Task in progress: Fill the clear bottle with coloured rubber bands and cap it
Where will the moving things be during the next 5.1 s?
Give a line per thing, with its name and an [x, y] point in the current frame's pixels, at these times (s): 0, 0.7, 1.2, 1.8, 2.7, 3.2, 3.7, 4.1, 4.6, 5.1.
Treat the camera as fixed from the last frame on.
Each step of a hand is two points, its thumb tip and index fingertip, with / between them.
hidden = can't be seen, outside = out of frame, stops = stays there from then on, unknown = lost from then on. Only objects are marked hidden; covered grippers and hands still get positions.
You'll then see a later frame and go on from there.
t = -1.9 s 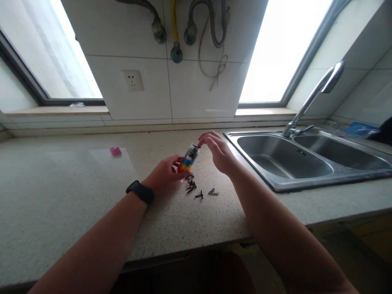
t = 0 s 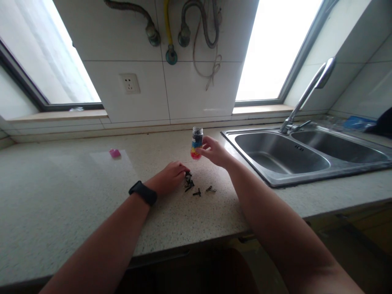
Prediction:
clear bottle with coloured contents: [197, 143] [196, 145] [195, 146] [191, 157] [186, 158] [186, 160] [188, 160] [188, 163] [185, 157] [181, 158]
bunch of black screws: [189, 182] [191, 184] [193, 182] [169, 145] [177, 147] [176, 149] [180, 153] hidden hidden hidden
left hand: [186, 172]/[191, 173] [193, 189]/[197, 184] [193, 185]/[195, 185] [170, 148]/[170, 146] [176, 149]/[177, 151] [175, 150]/[174, 149] [177, 157]/[178, 157] [183, 168]/[184, 163] [181, 160]/[178, 147] [182, 154]/[183, 154]
right hand: [196, 150]/[198, 145] [195, 152]/[197, 147] [195, 153]/[196, 147] [192, 165]/[192, 156] [188, 166]/[189, 158] [188, 167]/[189, 159] [188, 168]/[189, 158] [189, 170]/[189, 161] [187, 165]/[188, 158] [182, 165]/[183, 156]

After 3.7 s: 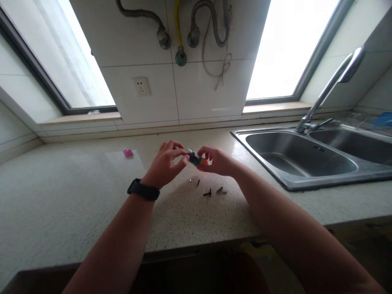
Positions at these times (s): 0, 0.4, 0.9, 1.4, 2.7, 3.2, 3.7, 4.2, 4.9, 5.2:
clear bottle with coloured contents: [198, 160] [198, 163] [195, 157] [191, 158] [187, 159] stops
small bunch of black and grey screws: [213, 193] [213, 193] [213, 193] [213, 193] [208, 192] [206, 191] [208, 187] [196, 181] [197, 181] [198, 170]
left hand: [187, 158]/[189, 157] [194, 169]/[195, 164] [192, 161]/[189, 148] [192, 154]/[193, 154] [190, 158]/[187, 157] stops
right hand: [199, 168]/[199, 159] [200, 170]/[199, 161] [197, 166]/[199, 158] [192, 165]/[193, 157] [214, 196]/[212, 190] [212, 193]/[208, 190] [213, 189]/[211, 188] [202, 181]/[198, 180] [204, 182]/[202, 182] [204, 171]/[202, 170]

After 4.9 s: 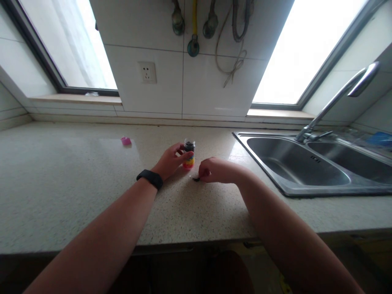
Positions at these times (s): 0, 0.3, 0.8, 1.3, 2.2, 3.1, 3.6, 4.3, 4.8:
clear bottle with coloured contents: [189, 154] [190, 154] [199, 161] [198, 161] [198, 162] [196, 159] [193, 161] stops
small bunch of black and grey screws: [197, 178] [201, 167] [203, 141] [201, 146] [200, 152] hidden hidden hidden hidden
left hand: [192, 154]/[189, 152] [192, 153]/[189, 152] [204, 162]/[199, 156] [204, 162]/[200, 155] [202, 160]/[201, 155] [192, 152]/[194, 152] [193, 144]/[195, 142] [192, 144]/[196, 143] [201, 157]/[196, 151]
right hand: [205, 179]/[202, 179] [207, 169]/[204, 168] [205, 144]/[206, 144] [205, 146]/[205, 147] [202, 157]/[200, 152] [195, 165]/[196, 156] [193, 167]/[192, 159] [193, 167]/[192, 158] [191, 168]/[189, 156]

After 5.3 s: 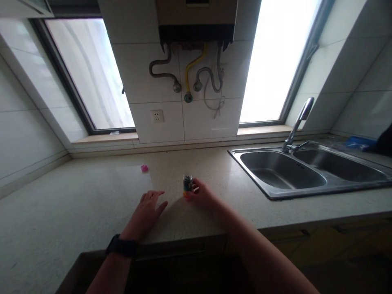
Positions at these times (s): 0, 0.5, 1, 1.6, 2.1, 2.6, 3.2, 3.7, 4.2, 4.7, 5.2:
pink bottle cap: [145, 168] [145, 168] [145, 168] [146, 168] [157, 176] [184, 171] [185, 176] stops
left hand: [166, 202]/[164, 193] [163, 217]/[161, 202] [143, 185]/[142, 179] [149, 168]/[144, 166] [156, 179]/[156, 173] [182, 177]/[185, 168] [184, 182]/[186, 171] [183, 181]/[184, 171] [185, 182]/[185, 171] [185, 192]/[183, 174] [187, 198]/[187, 187]
right hand: [187, 194]/[187, 186] [195, 211]/[200, 192] [200, 212]/[202, 194] [202, 209]/[200, 195] [202, 208]/[201, 196] [204, 210]/[201, 196] [204, 209]/[201, 197] [204, 210]/[201, 197] [204, 209]/[201, 197] [205, 209]/[202, 195] [193, 178]/[187, 167]

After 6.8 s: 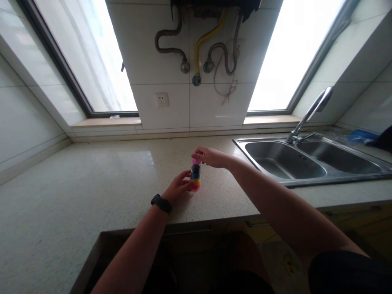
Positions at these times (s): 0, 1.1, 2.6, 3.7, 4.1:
right hand: [193, 156]/[194, 159] [193, 165]/[194, 155] [195, 170]/[192, 153] [200, 168]/[194, 152] [192, 169]/[192, 155]

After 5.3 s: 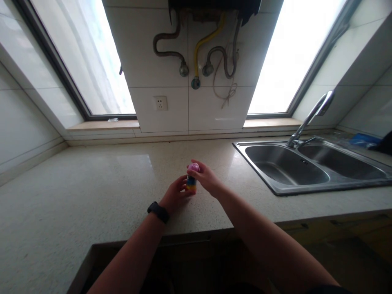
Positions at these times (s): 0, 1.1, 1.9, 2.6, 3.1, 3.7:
clear bottle with coloured contents: [192, 181] [247, 162] [242, 163] stops
pink bottle cap: [194, 167] [253, 152] [246, 154] stops
left hand: [195, 193]/[193, 177] [185, 177]/[191, 186] [195, 191]/[197, 191] [187, 212]/[194, 199] [182, 201]/[190, 188] [184, 201]/[179, 179]
right hand: [188, 170]/[189, 161] [245, 163]/[246, 162] [238, 176]/[248, 167] [207, 217]/[205, 191] [197, 197]/[195, 180] [197, 198]/[198, 176]

